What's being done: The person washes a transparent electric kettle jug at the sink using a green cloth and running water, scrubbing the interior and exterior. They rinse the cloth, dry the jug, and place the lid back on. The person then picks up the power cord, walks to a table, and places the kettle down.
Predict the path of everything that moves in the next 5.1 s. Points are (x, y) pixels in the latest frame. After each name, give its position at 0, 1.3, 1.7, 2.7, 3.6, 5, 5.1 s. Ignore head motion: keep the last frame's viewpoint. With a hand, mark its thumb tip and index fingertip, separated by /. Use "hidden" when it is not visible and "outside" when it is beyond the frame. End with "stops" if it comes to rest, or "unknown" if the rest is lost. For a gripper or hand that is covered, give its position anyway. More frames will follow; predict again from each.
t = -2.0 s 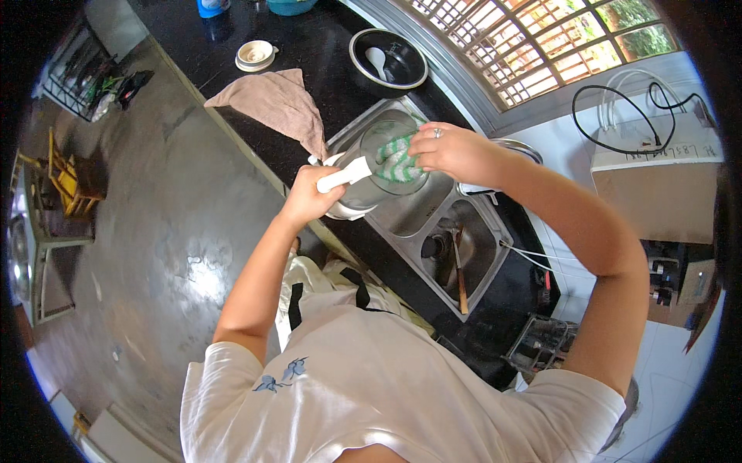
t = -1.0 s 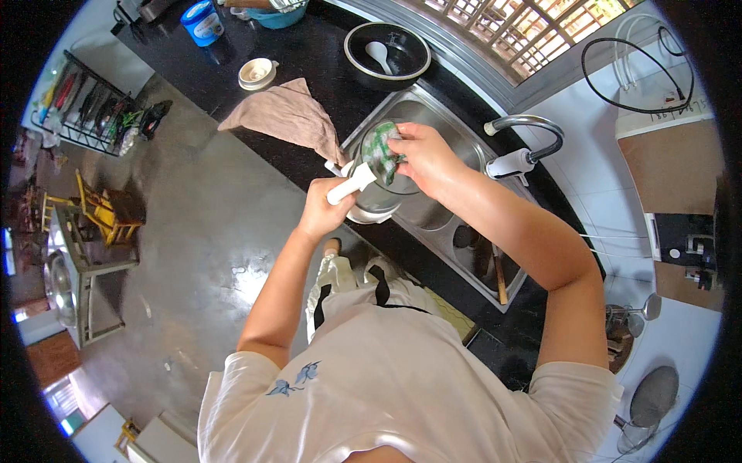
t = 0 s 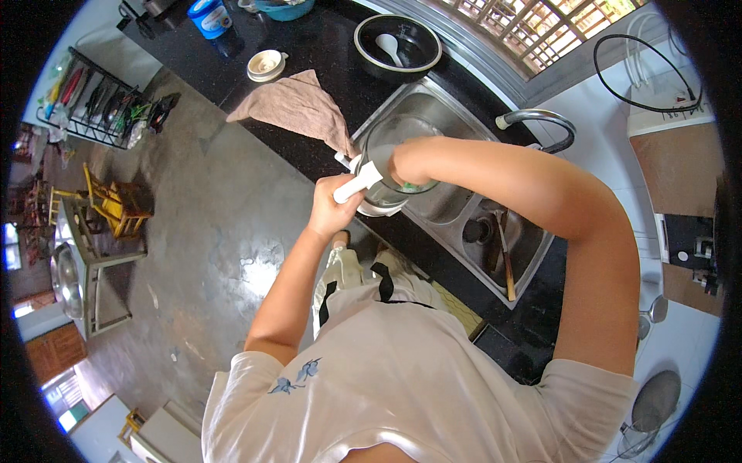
transparent electric kettle jug with white handle: (390, 168) (390, 171) (392, 171) (394, 168) (392, 165) (409, 154) (413, 154)
green and white cloth: (407, 184) hidden (389, 193) (395, 177) hidden (448, 115) (481, 117)
left hand: (359, 192)/(359, 192) (365, 196)/(358, 198) (367, 195)/(356, 196) (365, 194)/(361, 194) (368, 195)/(362, 198) (387, 184)/(386, 182) (388, 179)/(387, 176)
right hand: (406, 181)/(403, 184) (361, 186)/(362, 192) (383, 182)/(375, 185) (411, 190)/(403, 169) (386, 180)/(385, 172) (449, 131)/(442, 96) (487, 123)/(484, 96)

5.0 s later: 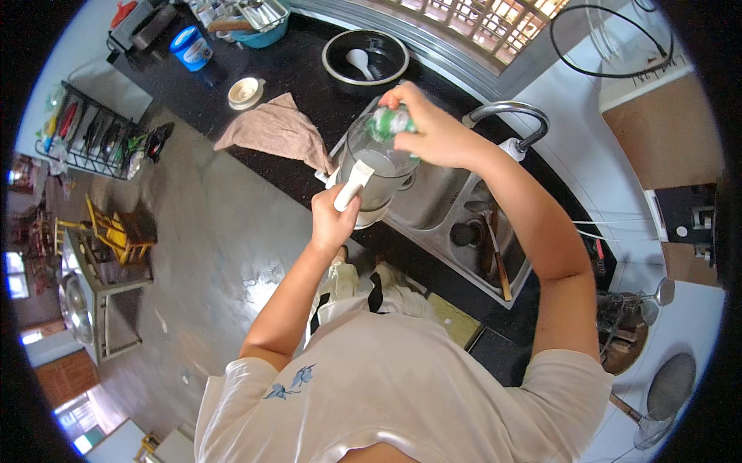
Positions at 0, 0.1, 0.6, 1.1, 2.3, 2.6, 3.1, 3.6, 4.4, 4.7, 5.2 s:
transparent electric kettle jug with white handle: (373, 166) (378, 165) (369, 165) (362, 169) (376, 171) (379, 176) (390, 179) (374, 187) (367, 186) (373, 185) (418, 172)
green and white cloth: (392, 123) (425, 119) (449, 214) (440, 222) stops
left hand: (355, 197)/(355, 195) (356, 192)/(356, 189) (342, 188)/(343, 190) (333, 201)/(335, 204) (365, 141)/(356, 127) (373, 147)/(365, 132) (387, 156)/(382, 138) (398, 153)/(397, 141) (408, 149)/(403, 145) (418, 150)/(411, 148) (412, 147)/(409, 151)
right hand: (404, 138)/(392, 105) (442, 124)/(436, 98) (459, 215)/(458, 203) (444, 206)/(454, 189) (408, 168)/(379, 176) (415, 172)/(391, 173) (395, 153)/(378, 167) (399, 148)/(373, 164) (414, 147)/(384, 151) (423, 149)/(393, 150) (424, 146)/(393, 157)

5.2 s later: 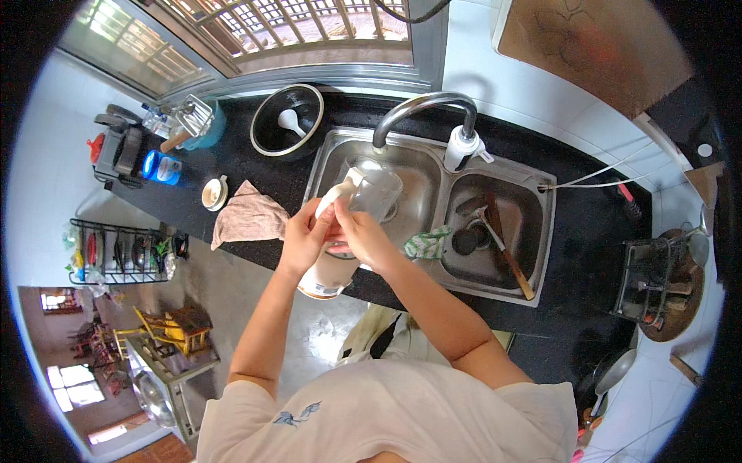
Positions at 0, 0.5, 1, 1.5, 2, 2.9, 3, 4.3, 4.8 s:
transparent electric kettle jug with white handle: (350, 227) (372, 191) stops
left hand: (330, 208)/(335, 209) (349, 192)/(347, 192) (351, 206)/(345, 204) (346, 214)/(342, 213) (342, 213)/(341, 214) (350, 217)/(345, 215) stops
right hand: (341, 201)/(324, 221) (476, 168)/(489, 151) (466, 182)/(484, 165) (466, 181)/(481, 165) stops

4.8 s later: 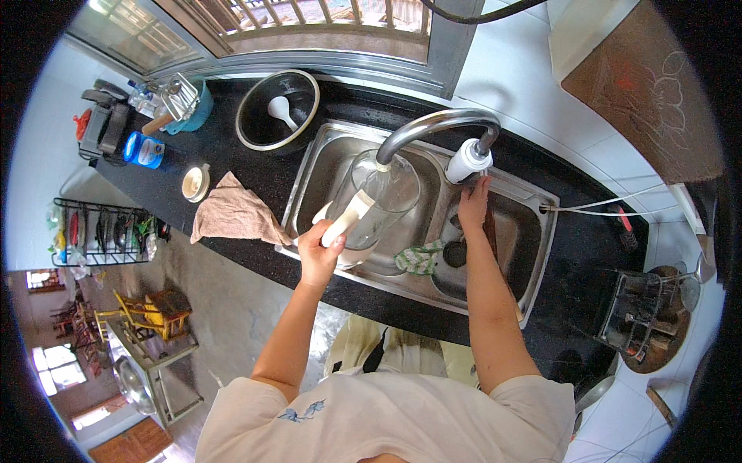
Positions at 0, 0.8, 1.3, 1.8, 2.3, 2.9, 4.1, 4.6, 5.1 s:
transparent electric kettle jug with white handle: (369, 208) (366, 206) (364, 205) (364, 205) (325, 212) (277, 252) (267, 277) stops
green and white cloth: (420, 258) (420, 258) (420, 258) (420, 258) (420, 258) (419, 257) (280, 270) (280, 270) (250, 283)
left hand: (344, 233)/(341, 229) (343, 233)/(339, 227) (341, 227)/(340, 229) (342, 228)/(339, 225) (293, 233)/(300, 240) (257, 310)/(280, 303) (284, 303)/(286, 305) (288, 307)/(286, 309) (284, 307)/(281, 311)
right hand: (467, 186)/(484, 175) (484, 183)/(484, 177) (510, 196)/(491, 183) (526, 198)/(503, 180) (363, 210)/(359, 197) (429, 254)/(447, 240) (301, 258)/(317, 269) (312, 276)/(319, 269) (299, 284)/(293, 277)

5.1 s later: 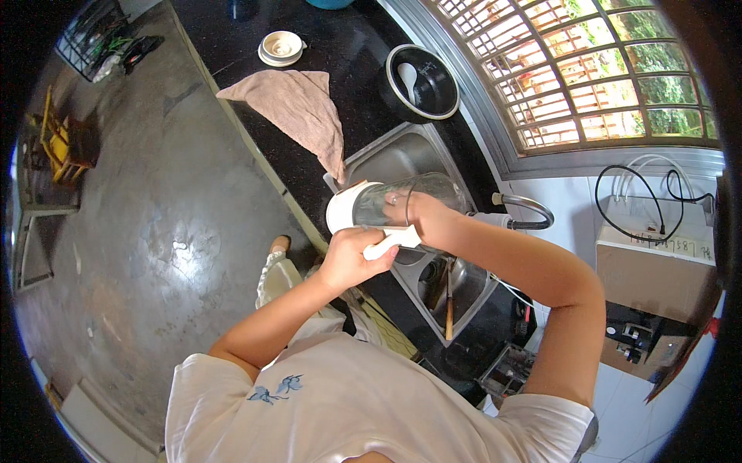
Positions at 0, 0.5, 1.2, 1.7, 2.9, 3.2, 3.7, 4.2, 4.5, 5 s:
transparent electric kettle jug with white handle: (394, 212) (393, 219) (390, 216) (393, 218) (413, 216) (409, 213) (402, 213) (405, 215) stops
green and white cloth: (373, 208) (369, 215) (365, 215) (401, 217) (423, 244) (411, 233) (390, 213) (432, 245) (444, 197) (432, 238)
right hand: (391, 234)/(385, 223) (374, 232)/(377, 227) (371, 229)/(356, 208) (418, 231)/(400, 205) (397, 226)/(390, 225) (366, 217)/(365, 213) (396, 200)/(381, 194) (437, 239)/(422, 239) (454, 208)/(451, 205) (413, 224)/(405, 226)

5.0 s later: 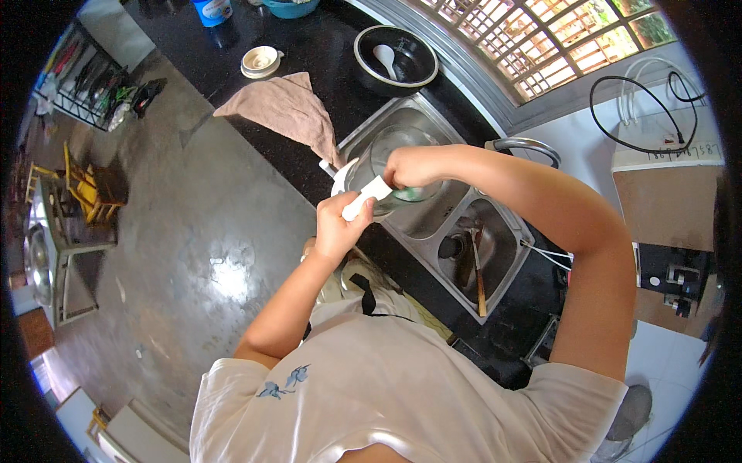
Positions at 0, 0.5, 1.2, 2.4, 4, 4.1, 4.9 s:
transparent electric kettle jug with white handle: (388, 174) (379, 176) (387, 177) (377, 182) (373, 189) (371, 189) (364, 196)
green and white cloth: (407, 191) (361, 186) (412, 196) hidden hidden hidden (378, 212)
left hand: (371, 200)/(362, 208) (383, 214)/(370, 219) (379, 208)/(368, 210) (359, 208)/(352, 216) (365, 225)/(346, 217) (361, 222)/(339, 211) (344, 202)/(329, 180)
right hand: (399, 187)/(394, 192) (358, 203)/(354, 202) (397, 196)/(395, 198) (344, 197)/(346, 194) (370, 210)/(366, 203) (368, 206)/(367, 198) (377, 209)/(377, 210)

